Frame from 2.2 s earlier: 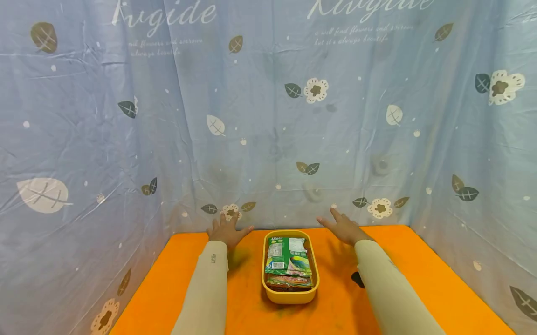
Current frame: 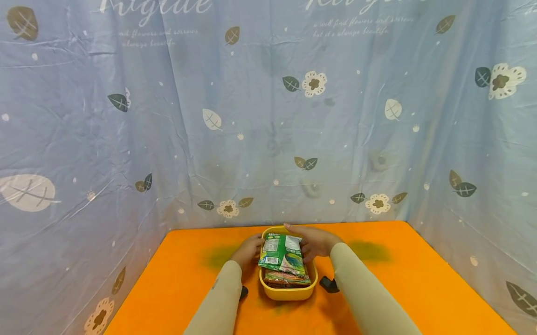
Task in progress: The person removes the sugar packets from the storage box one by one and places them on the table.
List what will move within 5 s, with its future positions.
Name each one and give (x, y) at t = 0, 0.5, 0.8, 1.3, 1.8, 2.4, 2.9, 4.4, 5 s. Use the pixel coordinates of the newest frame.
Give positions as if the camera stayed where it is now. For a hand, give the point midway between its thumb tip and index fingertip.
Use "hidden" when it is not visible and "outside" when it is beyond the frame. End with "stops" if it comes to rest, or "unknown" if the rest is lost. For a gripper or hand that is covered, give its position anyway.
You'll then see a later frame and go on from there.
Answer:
green candy packet: (282, 254) (280, 252) (279, 251) (283, 251) (285, 245) (294, 233) (313, 226) (331, 238) (329, 239)
right hand: (290, 231) (285, 239) (285, 239) (285, 240) (289, 235) (299, 223) (320, 217) (340, 233) (343, 233)

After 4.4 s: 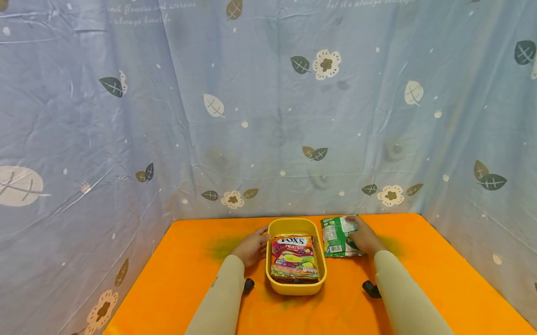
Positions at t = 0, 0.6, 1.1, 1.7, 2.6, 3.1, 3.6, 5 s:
red and orange Fox's candy packet: (294, 257) (294, 257) (294, 257) (294, 257) (294, 257) (294, 257) (297, 266) (304, 267)
right hand: (351, 228) (353, 228) (336, 222) (318, 217) (315, 220) (304, 226) (296, 234) (289, 250)

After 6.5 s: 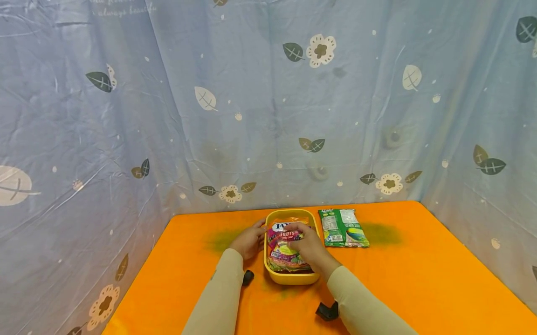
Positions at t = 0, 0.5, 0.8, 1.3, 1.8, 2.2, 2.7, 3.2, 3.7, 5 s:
red and orange Fox's candy packet: (288, 246) (287, 240) (288, 235) (305, 224) (318, 221) (330, 219) (342, 218) (355, 225) (369, 228) (378, 223)
right hand: (287, 236) (288, 231) (290, 227) (308, 216) (319, 212) (331, 210) (345, 209) (358, 215) (373, 218) (379, 218)

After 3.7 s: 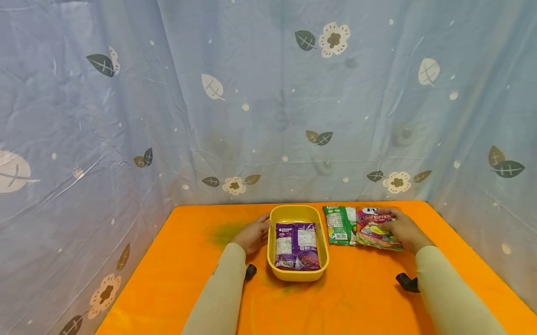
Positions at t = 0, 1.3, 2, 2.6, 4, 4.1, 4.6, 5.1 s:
red and orange Fox's candy packet: (378, 228) (387, 223) (391, 228) stops
right hand: (380, 217) (387, 218) (393, 219) (400, 220) (385, 198) (378, 197) (344, 207) (321, 214)

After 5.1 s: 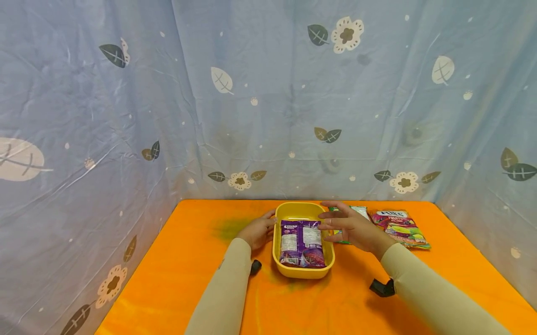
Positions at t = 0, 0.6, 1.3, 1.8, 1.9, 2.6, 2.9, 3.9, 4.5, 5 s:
purple candy packet: (302, 244) (302, 244) (300, 242) (299, 242) (299, 244) (298, 246) (297, 245) (299, 230) (312, 226) (329, 224)
right hand: (327, 211) (308, 221) (306, 223) (303, 224) (299, 227) (292, 238) (292, 237) (297, 221) (310, 215) (327, 211)

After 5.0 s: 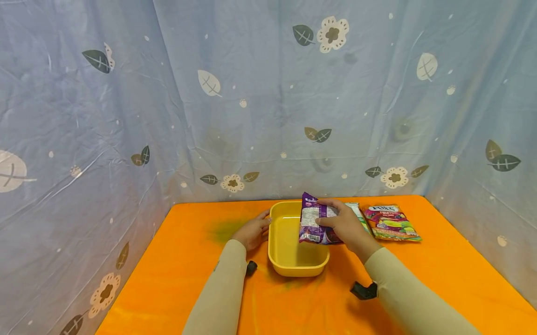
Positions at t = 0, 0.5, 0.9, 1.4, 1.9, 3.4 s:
purple candy packet: (321, 221) (340, 226) (353, 238) (356, 260) (356, 265) (360, 266)
right hand: (318, 210) (338, 215) (351, 226) (351, 249) (351, 254) (379, 241)

